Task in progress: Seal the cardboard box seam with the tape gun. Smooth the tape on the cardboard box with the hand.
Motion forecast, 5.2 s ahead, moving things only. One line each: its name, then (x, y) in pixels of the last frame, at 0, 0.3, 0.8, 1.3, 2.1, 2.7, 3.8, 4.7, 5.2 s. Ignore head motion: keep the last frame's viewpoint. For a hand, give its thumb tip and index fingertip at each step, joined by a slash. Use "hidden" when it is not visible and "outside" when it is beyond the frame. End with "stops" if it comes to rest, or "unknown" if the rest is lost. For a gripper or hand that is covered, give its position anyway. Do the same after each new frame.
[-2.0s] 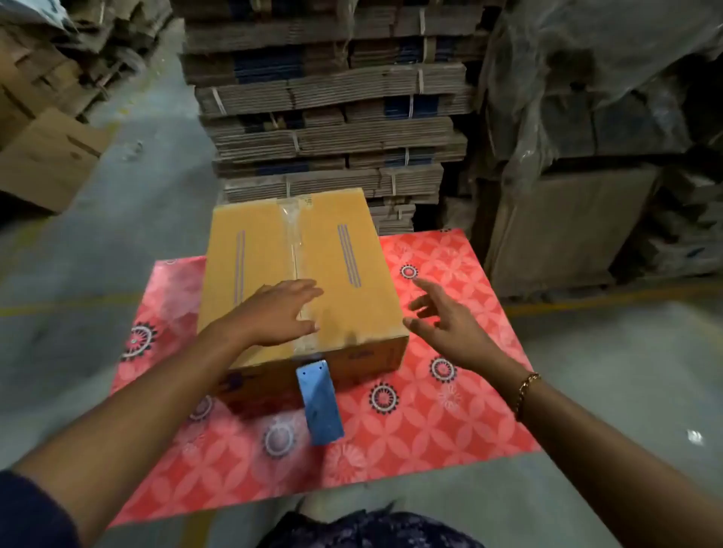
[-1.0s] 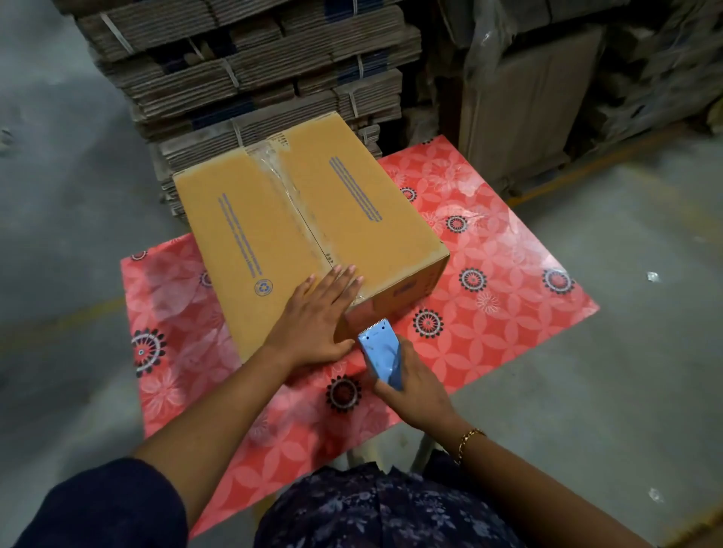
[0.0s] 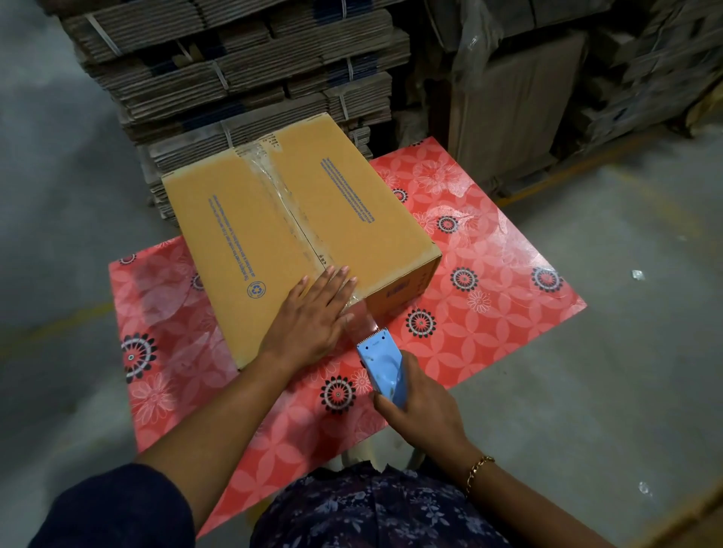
brown cardboard box: (297, 235) (295, 236) (293, 235) (297, 234) (301, 231) (303, 229) (301, 229) (313, 214) (316, 211)
blue tape gun with clear tape roll: (385, 366) (389, 369) (402, 372) (392, 373) (399, 379) stops
left hand: (347, 313)/(348, 276) (345, 315)/(347, 277) (347, 315)/(347, 276) (351, 316)/(347, 277) (345, 314)/(348, 275) (350, 326)/(351, 276) (348, 315)/(346, 284) (360, 278)/(371, 255) (362, 277)/(371, 255)
right hand: (375, 393)/(396, 360) (381, 394)/(405, 372) (371, 365)/(380, 345) (414, 387)/(382, 358) (373, 325)/(375, 331) (363, 317)/(367, 322) (380, 306)/(393, 320) (419, 257)/(425, 266) (411, 271)/(403, 275)

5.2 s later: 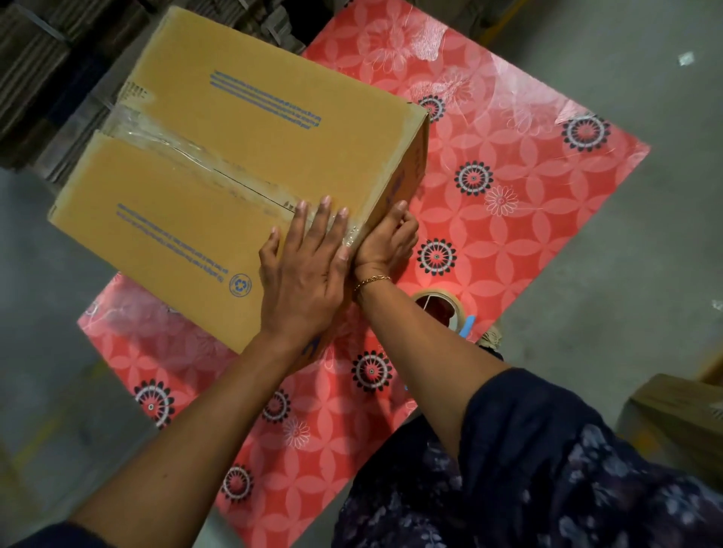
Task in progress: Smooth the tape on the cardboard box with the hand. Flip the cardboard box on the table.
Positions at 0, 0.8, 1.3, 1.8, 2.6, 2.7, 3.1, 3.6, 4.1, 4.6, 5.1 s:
brown cardboard box: (243, 181) (241, 183) (240, 185) (228, 187) (234, 200) (238, 202) (243, 202) (230, 217) (158, 303) (154, 310) (154, 310)
blue tape gun with clear tape roll: (438, 320) (438, 320) (438, 320) (438, 320) (439, 314) (437, 304) (444, 302) stops
left hand: (339, 248)/(340, 210) (339, 247)/(339, 209) (337, 248)/(338, 208) (349, 268)/(335, 207) (348, 273)/(335, 202) (352, 275)/(335, 204) (250, 323)/(194, 329) (242, 366)/(213, 362) (155, 457)/(128, 442) (249, 405)/(238, 385) (379, 350)/(389, 348)
right hand: (401, 203)/(394, 209) (404, 205)/(394, 213) (411, 205)/(401, 215) (416, 268)/(415, 260) (489, 333)/(473, 326) (487, 321)/(472, 317) (411, 191)/(402, 161) (351, 181)/(356, 148) (273, 285)/(274, 255) (425, 243)/(445, 216) (462, 283)/(463, 271)

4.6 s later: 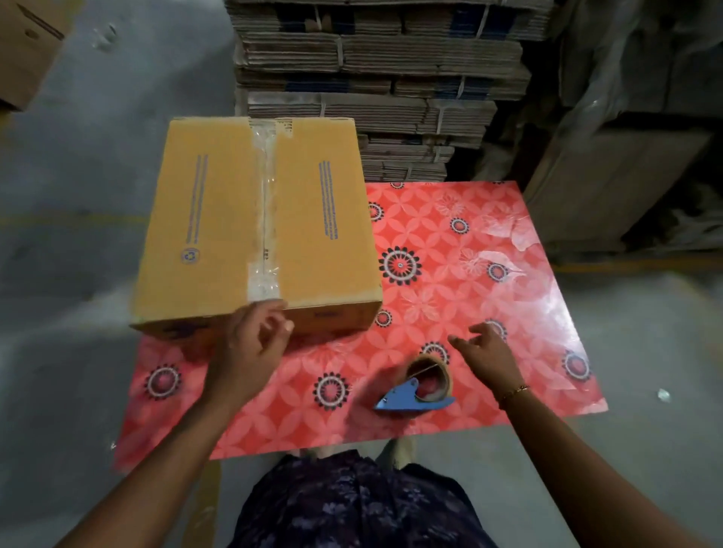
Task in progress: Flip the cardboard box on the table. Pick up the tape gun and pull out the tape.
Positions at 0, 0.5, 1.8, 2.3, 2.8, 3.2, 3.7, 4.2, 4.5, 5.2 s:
blue tape gun with clear tape roll: (419, 386) (426, 386) (510, 180) (465, 176) (384, 205) (352, 244) (355, 251) (359, 246) stops
left hand: (285, 325)/(286, 309) (375, 369)/(384, 372) (512, 190)/(550, 207) (478, 181)/(503, 191) (375, 208)/(410, 210) (333, 249)/(340, 239) (330, 252)/(314, 224) (361, 315)/(361, 307) (361, 310)/(361, 309) (368, 311)/(366, 308)
right hand: (446, 337)/(466, 335) (446, 381)/(451, 375) (547, 264)/(551, 290) (519, 279)/(512, 297) (435, 302)/(431, 323) (387, 315)/(382, 327) (375, 319)/(371, 327) (378, 315)/(369, 326) (386, 334)/(390, 319) (391, 304)/(391, 303)

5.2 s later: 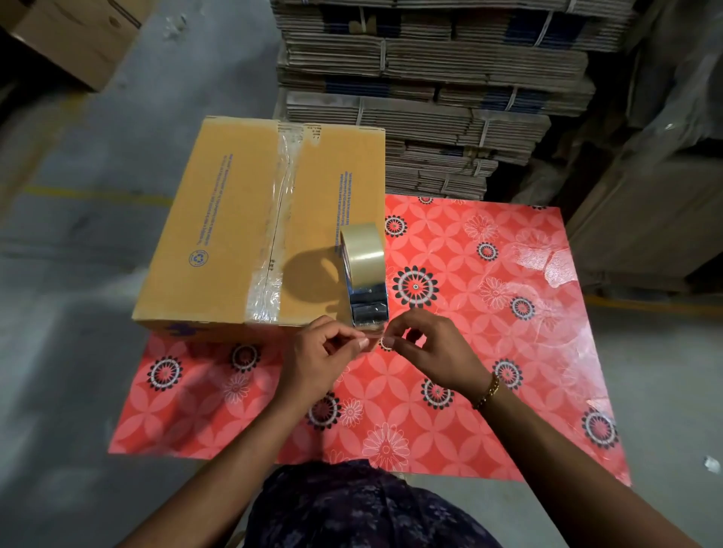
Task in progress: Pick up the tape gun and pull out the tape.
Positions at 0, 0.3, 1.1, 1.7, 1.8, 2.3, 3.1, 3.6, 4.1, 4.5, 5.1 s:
left hand: (363, 342)/(361, 338) (365, 332)/(363, 336) (375, 328)/(363, 337) (377, 326)/(361, 334) (377, 326)/(361, 334) (377, 326)/(361, 334) (372, 327)/(340, 327) (360, 328)/(347, 320) (357, 329)/(340, 322) (350, 338)/(338, 334) (362, 301)/(358, 274)
right hand: (388, 338)/(389, 337) (390, 333)/(391, 338) (383, 330)/(408, 313) (384, 329)/(407, 318) (385, 330)/(408, 318) (385, 329)/(407, 321) (389, 334)/(409, 318) (392, 327)/(402, 316) (381, 331)/(390, 307) (409, 325)/(402, 308) (385, 315)/(378, 268)

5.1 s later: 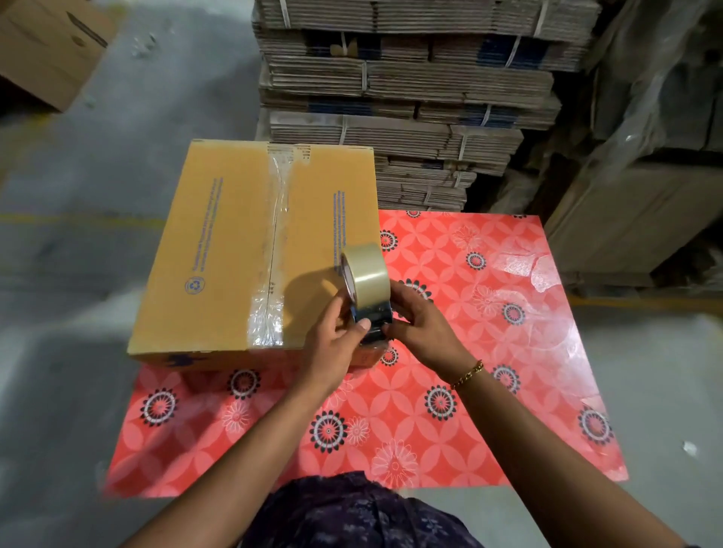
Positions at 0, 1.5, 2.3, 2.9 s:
blue tape gun with clear tape roll: (367, 289) (368, 285) (521, 318) (506, 309)
left hand: (368, 320)/(362, 292) (357, 292)/(368, 274) (510, 304)/(532, 317) (515, 304)/(502, 304)
right hand: (391, 332)/(380, 285) (393, 298)/(377, 271) (528, 333)/(522, 318) (516, 328)/(513, 304)

